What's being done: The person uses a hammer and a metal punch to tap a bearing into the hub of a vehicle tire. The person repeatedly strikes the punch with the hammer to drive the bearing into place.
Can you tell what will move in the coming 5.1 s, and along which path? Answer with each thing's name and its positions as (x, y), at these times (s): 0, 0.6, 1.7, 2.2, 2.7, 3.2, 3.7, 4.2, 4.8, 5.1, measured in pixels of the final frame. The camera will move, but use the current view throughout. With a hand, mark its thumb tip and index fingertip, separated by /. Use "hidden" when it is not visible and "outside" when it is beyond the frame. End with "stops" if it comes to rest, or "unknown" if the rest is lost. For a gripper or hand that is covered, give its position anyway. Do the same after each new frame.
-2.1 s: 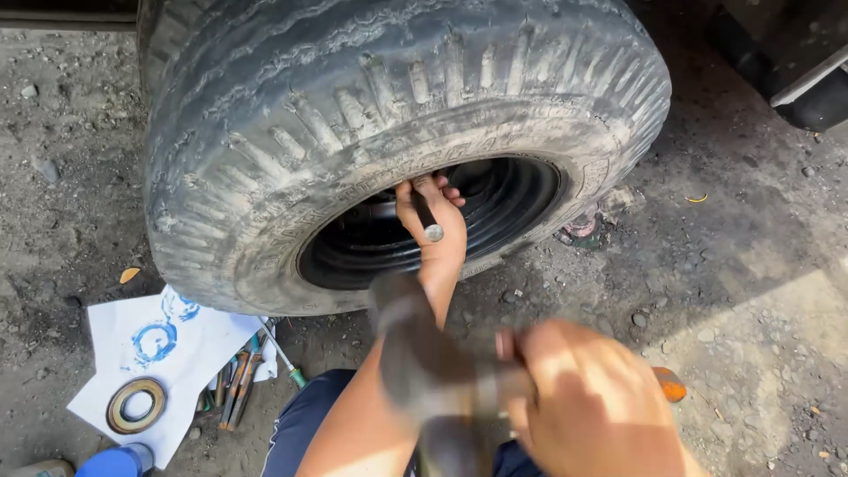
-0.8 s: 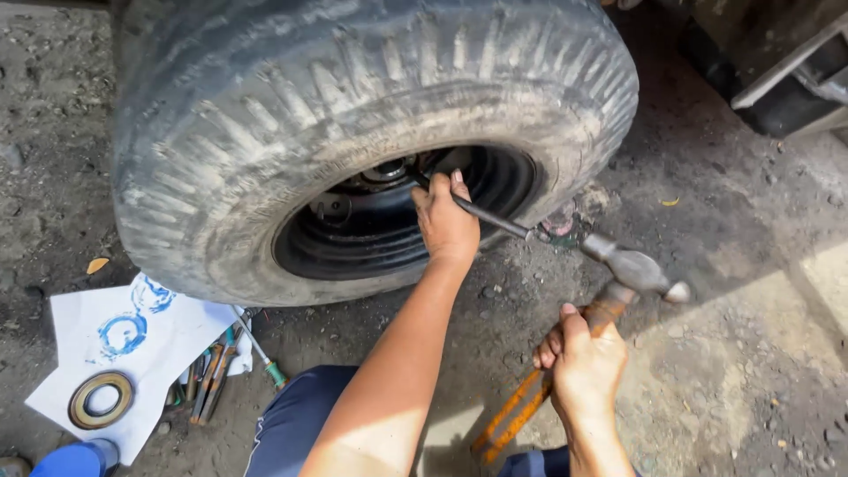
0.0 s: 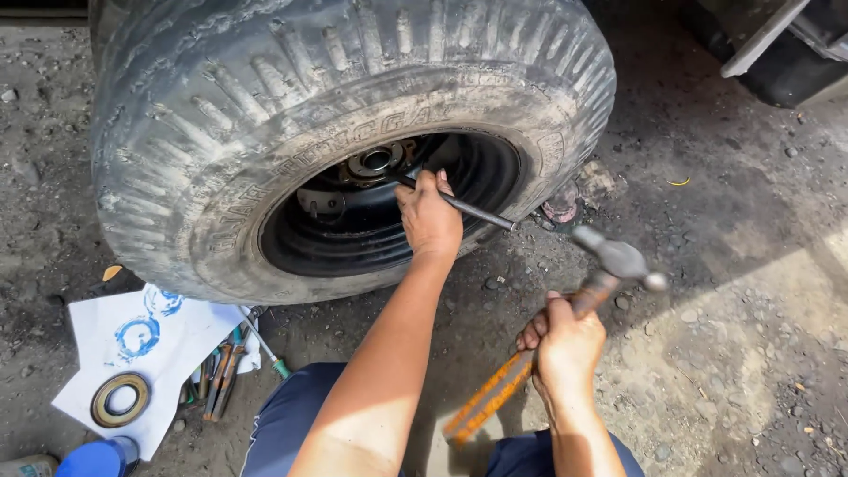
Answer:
ball-peen hammer with orange handle: (559, 326) (509, 339) (515, 344) (545, 315) (531, 310) (447, 391) (485, 299) (544, 308) (541, 301) (559, 312)
dark metal punch: (457, 203) (446, 204) (442, 206) (445, 228) (358, 203) (366, 203) (385, 193) (451, 188) (458, 201) (459, 200)
left hand: (443, 174)/(433, 185) (446, 185)/(434, 190) (437, 183)/(426, 189) (446, 176)/(435, 190) (366, 158)/(379, 167) (373, 166)/(383, 165) (383, 164)/(398, 163) (421, 160)/(434, 172) (435, 165)/(435, 178) (435, 164)/(435, 176)
right hand: (544, 292)/(543, 303) (497, 296)/(506, 310) (511, 294)/(519, 305) (566, 263)/(572, 277) (545, 259)/(551, 274) (461, 379)/(479, 373) (448, 311)/(472, 306) (528, 319)/(544, 315) (520, 292)/(530, 316) (536, 284)/(544, 313)

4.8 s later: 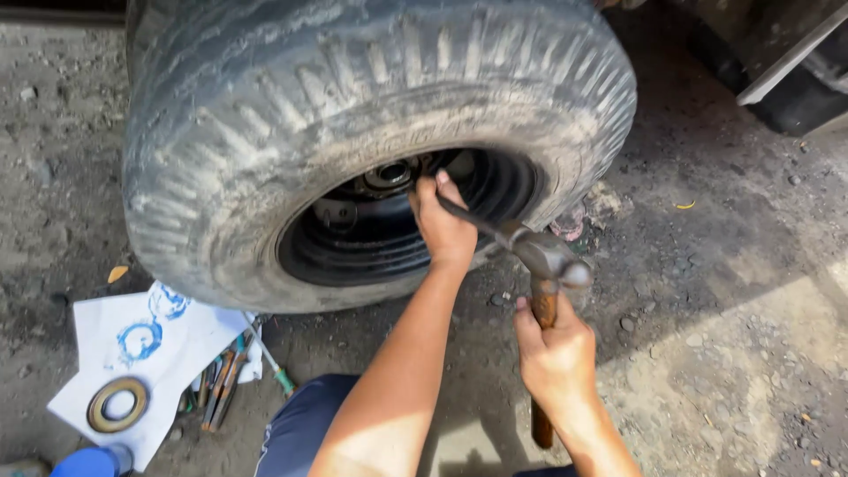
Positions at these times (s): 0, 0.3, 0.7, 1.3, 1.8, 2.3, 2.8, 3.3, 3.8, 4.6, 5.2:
ball-peen hammer with orange handle: (545, 315) (562, 327) (579, 333) (513, 346) (530, 372) (530, 374) (524, 374) (533, 376) (504, 353) (535, 331) (442, 361)
dark metal punch: (464, 213) (464, 212) (468, 211) (455, 212) (468, 221) (461, 221) (452, 227) (446, 236) (361, 220) (372, 216) (378, 217)
left hand: (442, 177)/(442, 190) (442, 177)/(441, 188) (453, 179)/(446, 189) (460, 193)/(450, 203) (459, 190)/(446, 198) (452, 194)/(438, 201) (446, 201)/(432, 206) (445, 207)/(432, 214) (378, 167)/(391, 178) (380, 174)/(393, 172) (389, 184)/(404, 179)
right hand: (524, 306)/(533, 330) (540, 298)/(547, 328) (559, 300)/(556, 323) (506, 300)/(512, 319) (541, 312)/(548, 332) (534, 316)/(543, 334) (524, 314)/(530, 329) (542, 313)/(548, 326) (529, 289)/(535, 304) (527, 287)/(529, 319) (422, 358)/(438, 344)

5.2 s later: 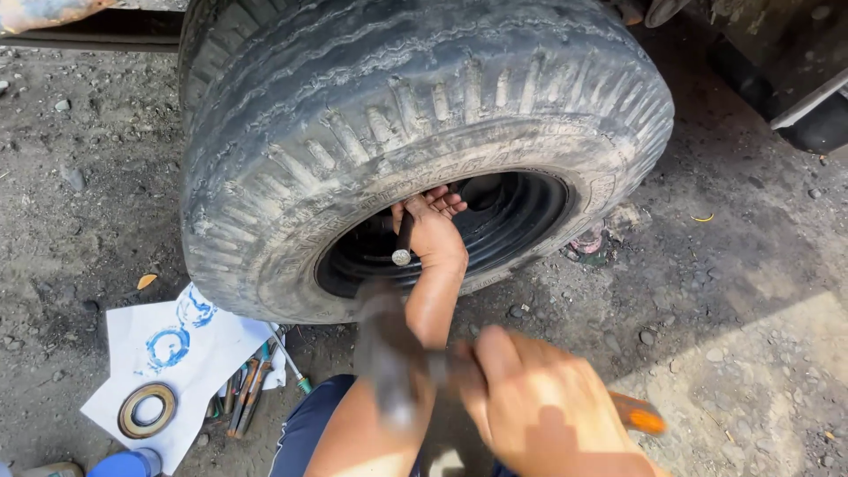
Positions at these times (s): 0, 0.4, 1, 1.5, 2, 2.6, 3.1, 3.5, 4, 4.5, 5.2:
ball-peen hammer with orange handle: (484, 380) (514, 322) (540, 326) (555, 359) (589, 330) (629, 324) (573, 365) (565, 362) (564, 360) (553, 375) (566, 384)
dark metal punch: (405, 231) (419, 212) (446, 226) (460, 233) (468, 221) (493, 228) (492, 237) (500, 231) (490, 231) (480, 236) (473, 235)
left hand: (416, 198)/(432, 193) (419, 191)/(432, 188) (435, 189)/(449, 196) (442, 192)/(454, 198) (446, 191)/(458, 201) (481, 199)/(472, 206) (490, 205)/(473, 216) (485, 202)/(472, 214) (478, 205)/(466, 218) (480, 212)/(462, 220) (476, 212)/(459, 217)
right hand: (464, 377)/(479, 363) (482, 334)/(508, 331) (531, 340)/(560, 342) (546, 360)/(561, 348) (558, 326)/(567, 358) (616, 299)/(614, 318) (572, 319)/(577, 344) (579, 323)/(576, 331) (568, 313)/(570, 325) (560, 323)/(562, 335) (563, 316)/(573, 330)

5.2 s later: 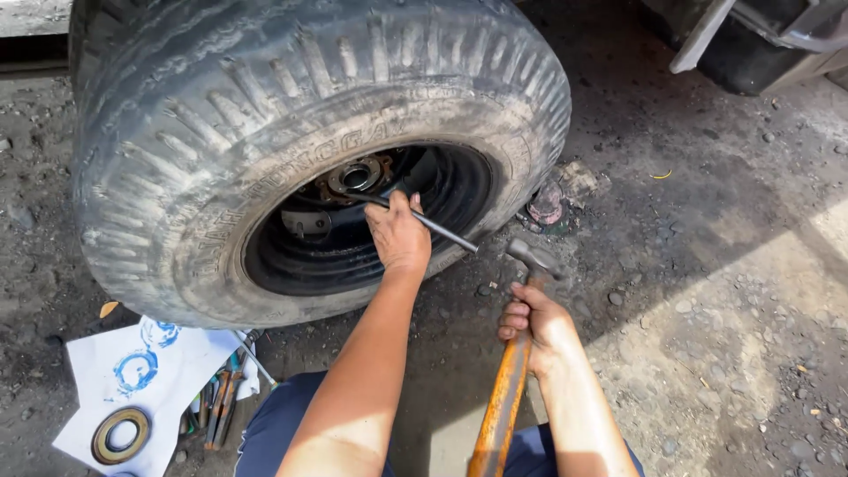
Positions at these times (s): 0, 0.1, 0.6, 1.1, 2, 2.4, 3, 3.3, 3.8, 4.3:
ball-peen hammer with orange handle: (517, 351) (508, 349) (514, 312) (502, 316) (468, 347) (455, 354) (442, 245) (461, 229) (486, 257) (532, 300)
dark metal punch: (417, 219) (418, 217) (411, 242) (312, 217) (367, 211) (377, 210) (407, 197) (418, 193) (417, 201) (430, 208)
left hand: (417, 196)/(401, 203) (416, 195)/(401, 205) (406, 186)/(403, 202) (333, 176)/(343, 179) (349, 177)/(360, 169) (356, 178)/(366, 168) (392, 161)/(396, 175) (395, 196)/(386, 183) (382, 175)/(393, 176) (390, 172)/(394, 180)
right hand: (508, 286)/(518, 298) (507, 288)/(516, 300) (536, 258)/(546, 271) (519, 259)/(530, 274) (450, 352)/(471, 338) (434, 333)/(457, 328) (419, 230)/(427, 217) (437, 216)/(440, 209) (463, 252)/(467, 243) (507, 293)/(519, 310)

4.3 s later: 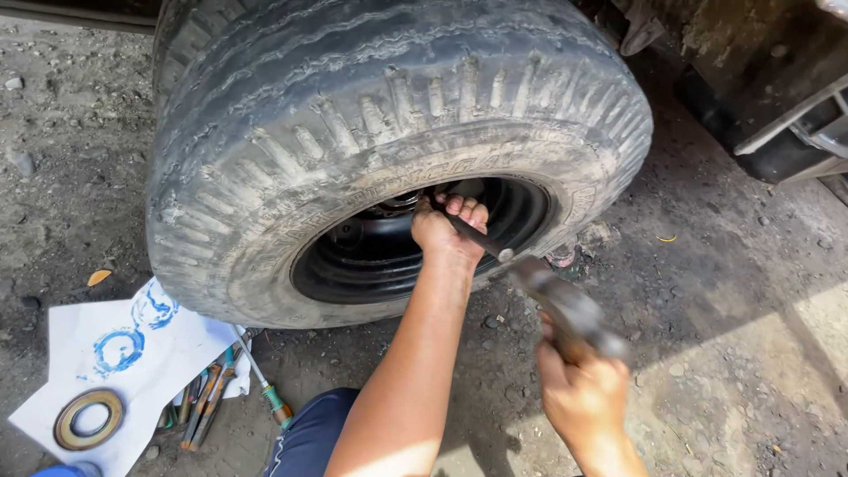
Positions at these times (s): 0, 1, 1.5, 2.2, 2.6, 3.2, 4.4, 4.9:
ball-peen hammer with orange handle: (574, 344) (574, 347) (584, 360) (530, 382) (519, 373) (547, 380) (551, 370) (569, 364)
dark metal punch: (470, 232) (470, 232) (472, 242) (480, 242) (475, 239) (479, 237) (480, 252) (462, 230)
left hand: (436, 188)/(442, 198) (426, 197)/(442, 207) (424, 203)/(445, 210) (423, 206)/(445, 213) (418, 208)/(443, 215) (415, 207)/(438, 216) (436, 205)/(454, 217) (434, 187)/(430, 197)
right hand: (548, 333)/(557, 352) (544, 323)/(538, 313) (581, 318)/(593, 322) (549, 321)/(546, 337) (521, 315)/(522, 332) (565, 316)/(567, 331) (567, 310)/(572, 324) (571, 317)/(581, 337)

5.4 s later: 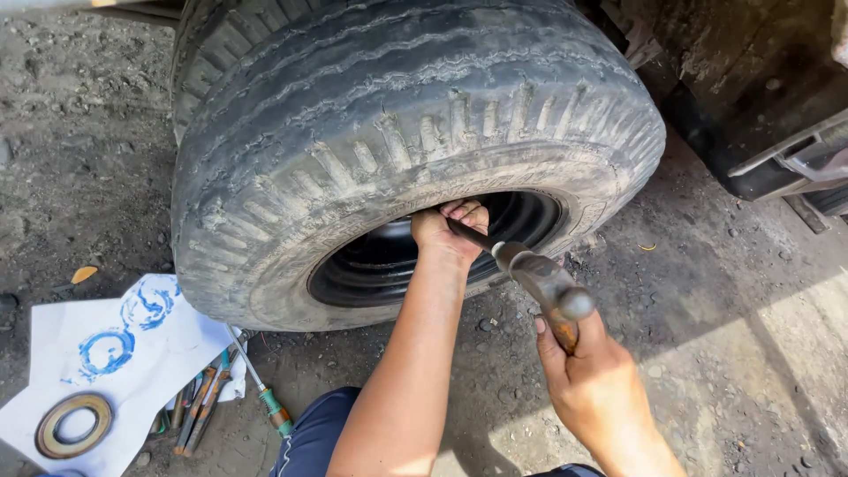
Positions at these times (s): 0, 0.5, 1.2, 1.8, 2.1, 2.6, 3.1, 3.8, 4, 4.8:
ball-peen hammer with orange handle: (563, 329) (621, 392) (557, 385) (583, 391) (575, 388) (557, 394) (555, 399) (541, 410) (532, 410) (559, 355)
dark metal punch: (470, 235) (491, 244) (476, 259) (479, 259) (480, 267) (476, 257) (473, 261) (468, 269) (469, 262) (484, 286)
left hand: (441, 198)/(443, 214) (456, 210)/(452, 217) (449, 232)/(451, 232) (428, 227)/(452, 235) (428, 221)/(457, 236) (436, 235)/(431, 221) (419, 220)/(447, 228) (426, 221)/(442, 224) (432, 220)/(439, 223) (446, 234)/(467, 245)
right hand: (543, 347)/(566, 332) (578, 354)/(589, 364) (546, 349)/(554, 370) (585, 343)/(591, 357) (591, 338)/(591, 347) (574, 345)/(574, 358) (562, 344)/(569, 356) (552, 344)/(555, 357) (534, 344)/(539, 356) (576, 322)/(586, 333)

